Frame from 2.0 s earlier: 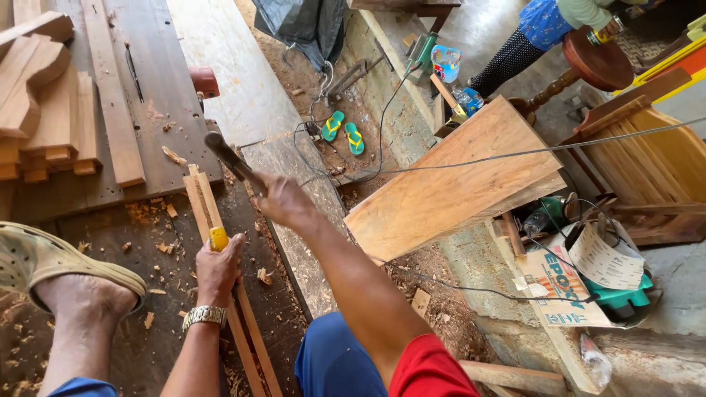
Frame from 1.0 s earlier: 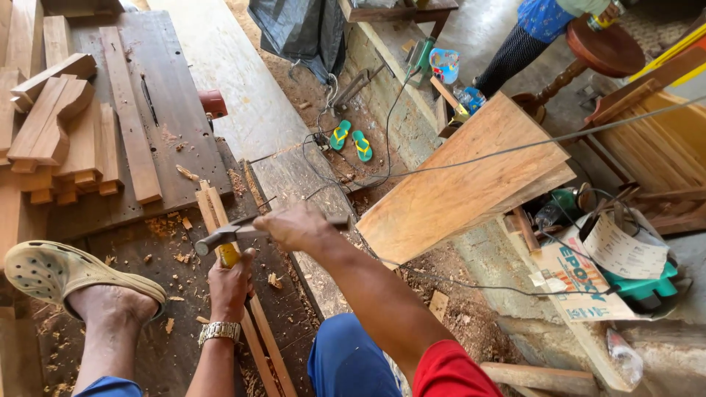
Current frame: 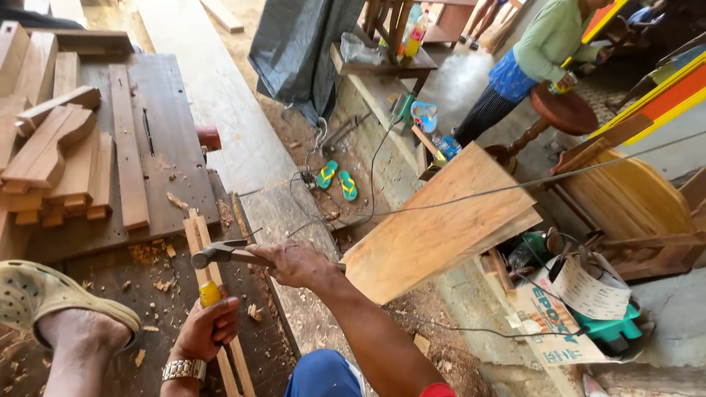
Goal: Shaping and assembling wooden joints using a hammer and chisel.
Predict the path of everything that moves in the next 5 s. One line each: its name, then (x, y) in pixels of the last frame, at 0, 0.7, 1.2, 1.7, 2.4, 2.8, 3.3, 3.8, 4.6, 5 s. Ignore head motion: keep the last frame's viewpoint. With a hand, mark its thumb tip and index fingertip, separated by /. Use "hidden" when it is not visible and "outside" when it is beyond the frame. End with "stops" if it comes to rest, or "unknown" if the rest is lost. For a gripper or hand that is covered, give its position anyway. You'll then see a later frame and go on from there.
claw hammer: (242, 256) (287, 217) (295, 216) (323, 210) (302, 245) (328, 242) (315, 231) (325, 218) (320, 219) (311, 228)
yellow-handled chisel: (211, 298) (265, 263) (286, 262) (294, 272) (292, 301) (260, 314) (279, 283) (288, 268) (290, 270) (289, 274)
left hand: (231, 296)/(225, 299) (283, 259)/(280, 268) (301, 259)/(297, 268) (309, 264)/(301, 275) (311, 292)/(310, 300) (282, 295)/(282, 302) (298, 270)/(294, 275) (304, 262)/(299, 265) (305, 265)/(301, 272) (305, 269)/(299, 278)
right hand: (270, 270)/(247, 242) (318, 233)/(302, 216) (326, 225)/(303, 218) (320, 219)/(319, 203) (326, 266)/(307, 250) (343, 265)/(326, 234) (329, 252)/(313, 221) (317, 231)/(313, 210) (320, 239)/(313, 224) (317, 248)/(295, 229)

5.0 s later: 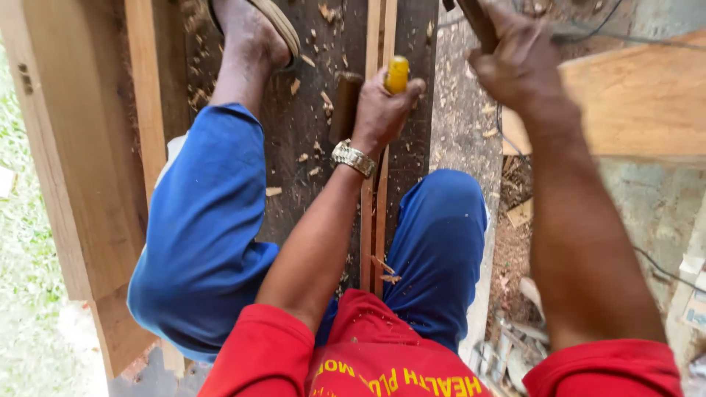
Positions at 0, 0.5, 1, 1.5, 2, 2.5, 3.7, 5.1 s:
claw hammer: (479, 22) (431, 80) (517, 95) (501, 108) (477, 92) (423, 90) (466, 235) (458, 219)
yellow-handled chisel: (397, 79) (390, 102) (381, 107) (389, 107) (372, 97) (383, 143) (344, 205) (249, 181)
left hand: (421, 83)/(406, 91) (416, 105)/(406, 111) (415, 107)/(404, 109) (421, 105)/(411, 104) (401, 98)/(392, 105) (407, 145)/(398, 150) (346, 219)/(349, 190) (278, 191)/(260, 157)
right hand: (466, 62)/(454, 11) (468, 111)/(449, 81) (510, 136)/(528, 75) (495, 141)/(510, 82) (472, 130)/(482, 73) (456, 135)/(443, 104) (436, 250)/(445, 221) (435, 229)/(439, 210)

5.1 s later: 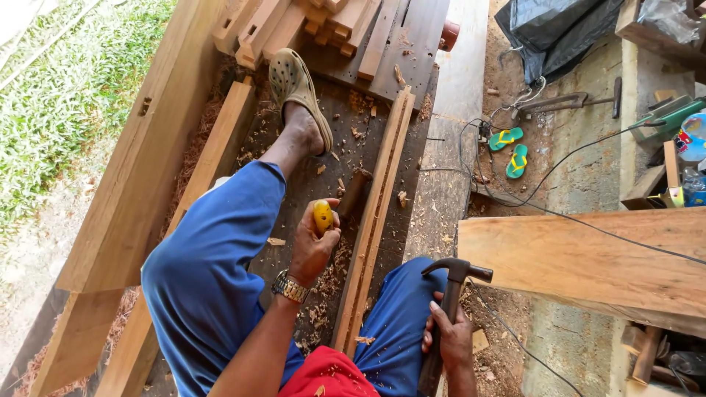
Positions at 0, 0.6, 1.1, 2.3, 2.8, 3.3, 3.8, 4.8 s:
claw hammer: (450, 302) (456, 311) (430, 351) (390, 361) (405, 326) (389, 363) (387, 363) (398, 337)
yellow-handled chisel: (323, 218) (370, 270) (371, 276) (372, 273) (372, 253) (368, 279) (368, 266) (367, 274)
left hand: (338, 231)/(337, 205) (379, 297)/(387, 285) (371, 301)/(383, 293) (366, 297)/(379, 290) (370, 285)/(378, 273) (366, 307)/(376, 298) (367, 299)/(381, 293) (366, 293)/(377, 289)
right hand: (433, 304)/(435, 294) (437, 322)/(451, 309) (423, 351)/(440, 351) (405, 330)/(408, 332) (416, 321)/(424, 329) (390, 335)/(411, 347) (395, 326)/(409, 336) (405, 315)/(411, 319)

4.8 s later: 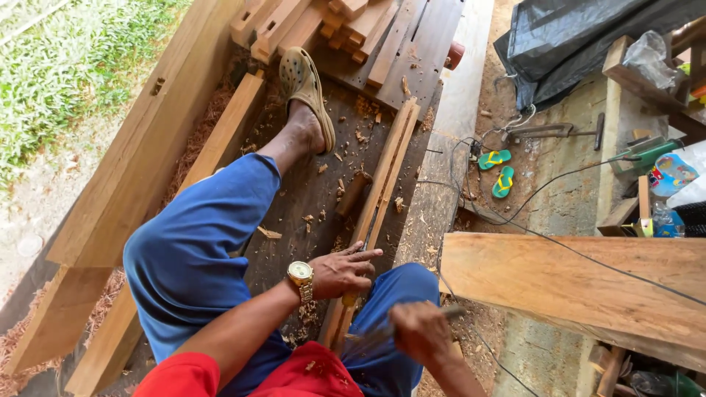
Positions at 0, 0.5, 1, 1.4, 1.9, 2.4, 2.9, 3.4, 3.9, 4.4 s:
claw hammer: (383, 334) (395, 317) (383, 333) (391, 307) (382, 345) (379, 348) (388, 350) (395, 320) (401, 309) (386, 342)
yellow-handled chisel: (357, 270) (355, 257) (367, 254) (360, 258) (361, 250) (364, 265) (367, 269) (370, 258) stops
left hand: (355, 289)/(366, 286) (357, 268)/(362, 263) (382, 248)/(379, 248) (361, 276)/(363, 274) (365, 269)/(367, 267) (364, 299)/(374, 288) (366, 298)/(375, 290) (371, 282)/(376, 274) (373, 284)/(380, 275) (370, 276)/(377, 274)
right hand: (391, 314)/(397, 318) (406, 314)/(413, 317) (393, 324)/(404, 328) (396, 301)/(406, 309) (392, 319)/(403, 328) (384, 321)/(404, 336) (395, 317)/(409, 328) (405, 312)/(410, 316) (408, 300)/(416, 308) (405, 307)/(409, 312)

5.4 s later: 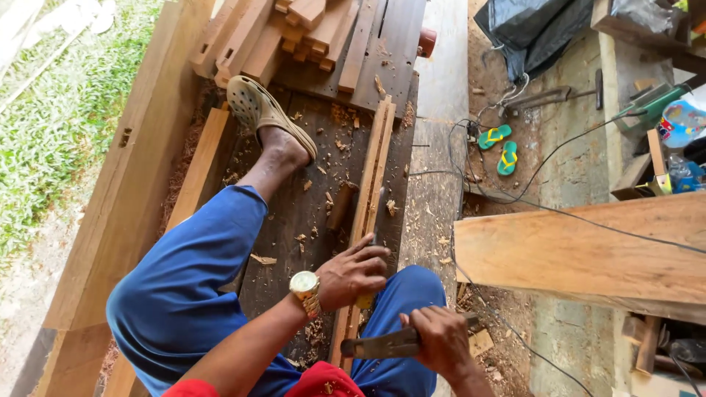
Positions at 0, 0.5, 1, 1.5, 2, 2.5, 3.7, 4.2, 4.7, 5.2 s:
claw hammer: (399, 343) (391, 353) (405, 303) (395, 345) (401, 359) (399, 347) (402, 318) (405, 304) (401, 309) (432, 293)
yellow-handled chisel: (370, 259) (362, 271) (362, 254) (358, 248) (357, 267) (362, 262) (356, 245) (362, 250) (362, 230) (336, 177)
left hand: (372, 289)/(381, 284) (360, 302)/(372, 292) (369, 288)/(372, 278) (358, 277)/(365, 270) (358, 302)/(365, 289) (363, 290)/(369, 282) (364, 265)/(364, 255) (364, 272)/(368, 266) (363, 256)/(368, 248) (368, 187)/(369, 184)
right hand: (402, 318)/(420, 329) (393, 322)/(414, 334) (410, 303)/(420, 309) (405, 316)/(417, 327) (404, 335)/(425, 349) (399, 314)/(414, 321) (407, 306)/(419, 310) (412, 302)/(421, 308) (407, 296)/(411, 296) (416, 289)/(429, 292)

